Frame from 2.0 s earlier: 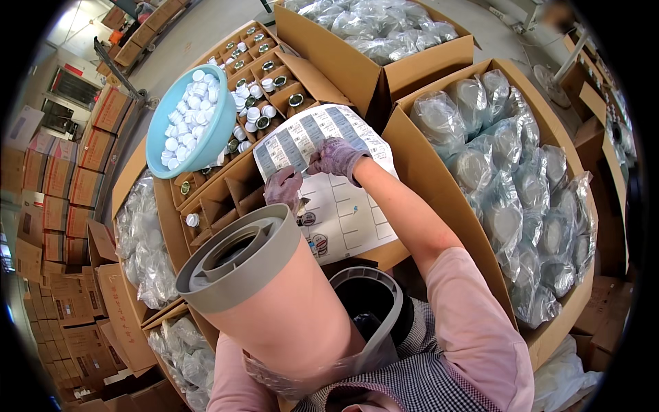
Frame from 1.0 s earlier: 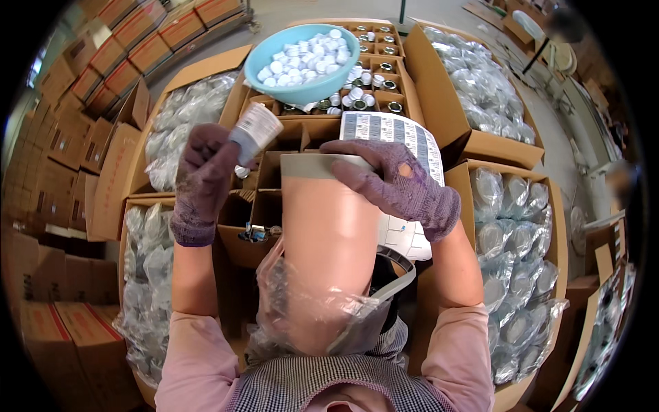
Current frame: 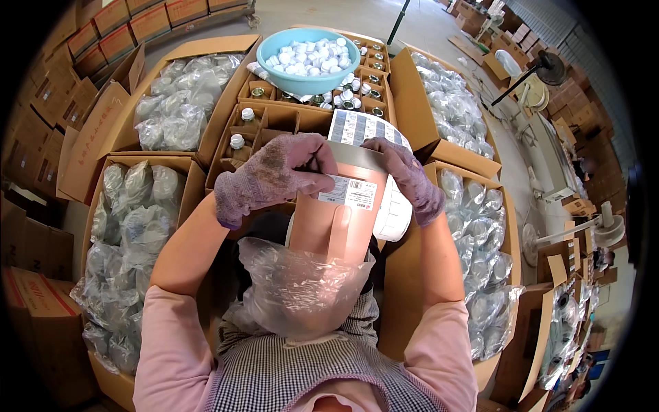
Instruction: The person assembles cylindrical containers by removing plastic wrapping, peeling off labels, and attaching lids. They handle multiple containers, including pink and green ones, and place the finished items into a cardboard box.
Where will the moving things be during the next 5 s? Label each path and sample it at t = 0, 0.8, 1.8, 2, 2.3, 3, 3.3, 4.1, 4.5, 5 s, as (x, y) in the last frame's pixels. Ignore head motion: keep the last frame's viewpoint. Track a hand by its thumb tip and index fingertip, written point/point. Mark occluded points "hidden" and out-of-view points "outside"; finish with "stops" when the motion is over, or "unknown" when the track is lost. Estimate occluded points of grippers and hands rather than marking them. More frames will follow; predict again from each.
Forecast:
pink flask body: (329, 242) (326, 241) (327, 239) (329, 242) (322, 240) (327, 241) (313, 234) (330, 257) (319, 251) (319, 251)
round gray screw lid: (355, 158) (354, 160) (356, 162) (358, 168) (346, 163) (354, 163) (346, 162) (354, 186) (348, 152) (313, 89)
white barcode label: (347, 192) (346, 192) (349, 192) (358, 200) (341, 210) (341, 210) (341, 210) hidden hidden hidden
clear plastic bag: (304, 288) (304, 288) (304, 288) (304, 288) (304, 288) (312, 282) (309, 266) (315, 306) stops
left hand: (331, 190)/(329, 177) (329, 190)/(326, 176) (348, 177)/(347, 132) (334, 158)/(335, 131) (332, 157)/(329, 134) (296, 291)/(273, 236) (303, 228)/(289, 200) (284, 141)/(315, 144) (296, 156)/(321, 124) (303, 118)/(302, 96)
right hand: (377, 157)/(362, 151) (368, 195)/(362, 156) (361, 200)/(359, 157) (359, 209)/(357, 162) (351, 183)/(354, 159) (363, 166)/(361, 156) (335, 170)/(328, 150) (403, 156)/(374, 179) (418, 158)/(401, 115) (370, 77)/(365, 72)

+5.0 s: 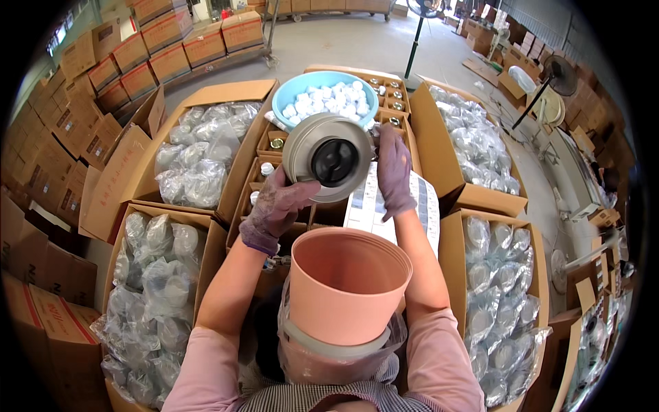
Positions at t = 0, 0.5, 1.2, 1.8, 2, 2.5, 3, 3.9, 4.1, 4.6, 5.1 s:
pink flask body: (343, 309) (343, 309) (343, 309) (343, 309) (343, 309) (343, 309) (323, 287) (330, 309) (330, 311) (332, 323) (333, 321)
round gray screw lid: (327, 158) (341, 186) (295, 172) (291, 206) (279, 202) (231, 226) (251, 222) (306, 212) (307, 220) (317, 230) (317, 226)
silver glass flask liner: (255, 201) (255, 201) (255, 201) (255, 201) (265, 210) (246, 168) (303, 155) (321, 255) (320, 262) (323, 274) (326, 286)
left hand: (319, 190)/(318, 163) (331, 212)/(341, 194) (313, 209)/(293, 171) (257, 226)/(265, 190) (238, 231)/(261, 197) (205, 192)/(230, 202) (267, 146)/(314, 146) (287, 247)/(310, 228) (299, 256)/(315, 238) (330, 279)/(328, 257) (322, 269)/(322, 252)
right hand: (388, 135)/(383, 129) (338, 196)/(331, 168) (302, 170)/(304, 147) (288, 176)/(284, 177) (256, 206)/(257, 194) (257, 168)/(259, 140) (353, 105)/(359, 82) (337, 270)/(321, 238) (335, 280)/(320, 244) (323, 287)/(337, 261) (327, 288)/(320, 267)

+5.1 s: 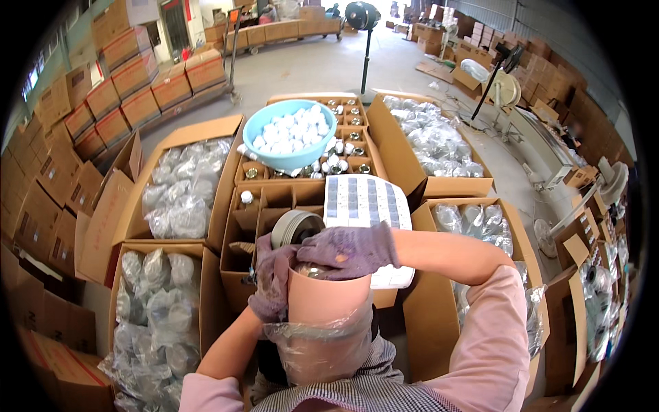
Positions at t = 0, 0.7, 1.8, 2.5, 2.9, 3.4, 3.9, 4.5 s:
pink flask body: (327, 314) (328, 321) (327, 302) (328, 307) (329, 313) (324, 305) (320, 315) (310, 315)
round gray screw lid: (298, 231) (293, 238) (312, 167) (321, 247) (332, 256) (322, 243) (319, 253) (289, 260)
silver glass flask liner: (312, 271) hidden (325, 252) hidden hidden hidden hidden hidden
left hand: (308, 267)/(306, 254) (296, 260)/(304, 250) (309, 225)/(305, 190) (297, 259)/(310, 239) (325, 267)/(323, 242) (267, 233)/(291, 214) (296, 251)/(308, 235) (245, 249)/(276, 253)
right hand: (314, 279)/(306, 264) (297, 274)/(316, 269) (325, 168)/(302, 163) (343, 228)/(325, 221) (354, 225)/(318, 231) (359, 229)/(333, 206) (334, 239)/(318, 209) (304, 261)/(298, 248)

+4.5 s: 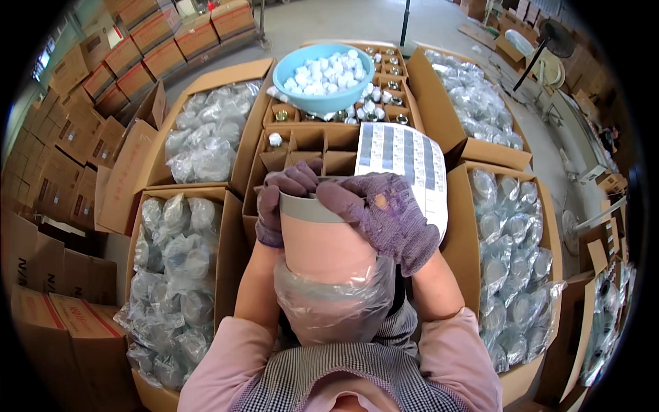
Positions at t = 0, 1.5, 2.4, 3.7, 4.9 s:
pink flask body: (332, 268) (341, 301) (370, 252) (132, 254) (140, 255)
round gray screw lid: (314, 204) (326, 195) (394, 162) (76, 208) (113, 225)
clear plastic bag: (333, 304) (344, 254) (371, 261) (141, 250) (140, 256)
left hand: (265, 190)/(300, 195) (283, 96)/(270, 68) (310, 309)/(330, 302) (131, 254)/(132, 236) (148, 268)/(150, 266)
right hand: (331, 205)/(326, 191) (357, 254)/(354, 206) (419, 177)/(410, 171) (73, 228)/(55, 168) (106, 253)/(86, 239)

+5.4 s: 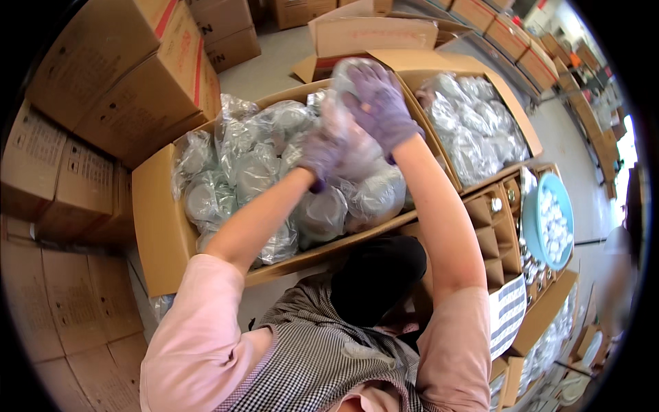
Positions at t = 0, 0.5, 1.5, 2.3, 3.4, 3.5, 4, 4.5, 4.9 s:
pink flask body: (355, 139) (353, 168) (360, 170) (354, 166) (361, 167) (332, 156) (360, 161) (368, 184) (376, 209)
round gray screw lid: (358, 80) (352, 148) (355, 157) (353, 154) (359, 156) (327, 142) (358, 151) hidden hidden
clear plastic bag: (352, 139) (332, 159) (347, 157) (342, 155) (347, 155) (315, 145) (350, 150) (363, 174) (377, 200)
green flask with gray base: hidden (332, 102) (322, 104) (317, 106) (331, 118) (290, 103) (329, 89) (362, 132) (461, 313)
clear plastic bag: hidden (332, 100) (322, 101) (320, 100) (331, 115) (290, 101) (331, 80) (357, 124) (465, 325)
left hand: (347, 138)/(338, 129) (355, 176)/(354, 165) (356, 130)/(357, 120) (338, 118)/(336, 112) (300, 125)/(294, 123) (296, 126)/(290, 124) (296, 97)/(302, 89) (332, 170)/(343, 162) (442, 287)/(457, 285)
right hand: (347, 97)/(352, 70) (349, 158)/(352, 131) (344, 181)/(352, 146) (343, 175)/(352, 146) (343, 174)/(355, 143) (343, 168)/(348, 139) (348, 169)/(354, 142) (497, 168)/(475, 153) (515, 328)/(531, 308)

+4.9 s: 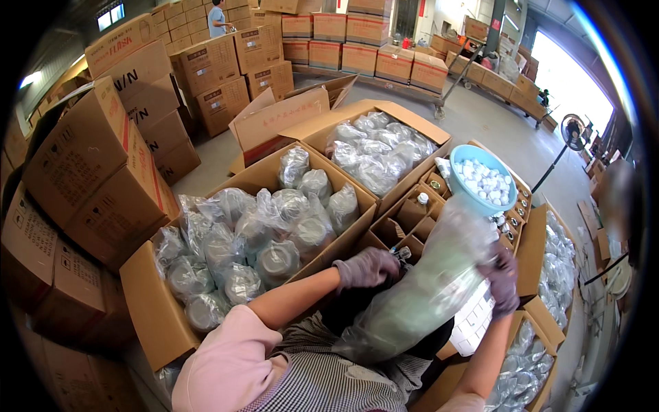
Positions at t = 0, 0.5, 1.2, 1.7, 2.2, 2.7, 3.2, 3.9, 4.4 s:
green flask with gray base: (422, 283) (423, 301) (467, 309) (475, 316) (471, 304) (460, 305) (467, 300) (458, 297) (454, 303)
clear plastic bag: (422, 283) (412, 327) (447, 326) stops
yellow utility knife: (385, 196) (385, 196) (441, 243) (463, 263) (466, 240) (485, 236) (485, 230) (475, 230) (463, 243)
left hand: (391, 272)/(403, 263) (367, 361)/(386, 347) (445, 268)/(445, 265) (457, 287)/(457, 276) (463, 239)/(474, 234) (473, 237)/(485, 237) (482, 235)/(483, 240) (469, 237)/(467, 242) (462, 222)/(466, 229)
right hand: (476, 262)/(483, 241) (420, 361)/(439, 337) (496, 295)/(498, 282) (523, 313)/(515, 307) (524, 278)/(512, 268) (486, 240)/(481, 235) (478, 304)/(478, 301) (449, 321)/(465, 314) (493, 250)/(483, 255)

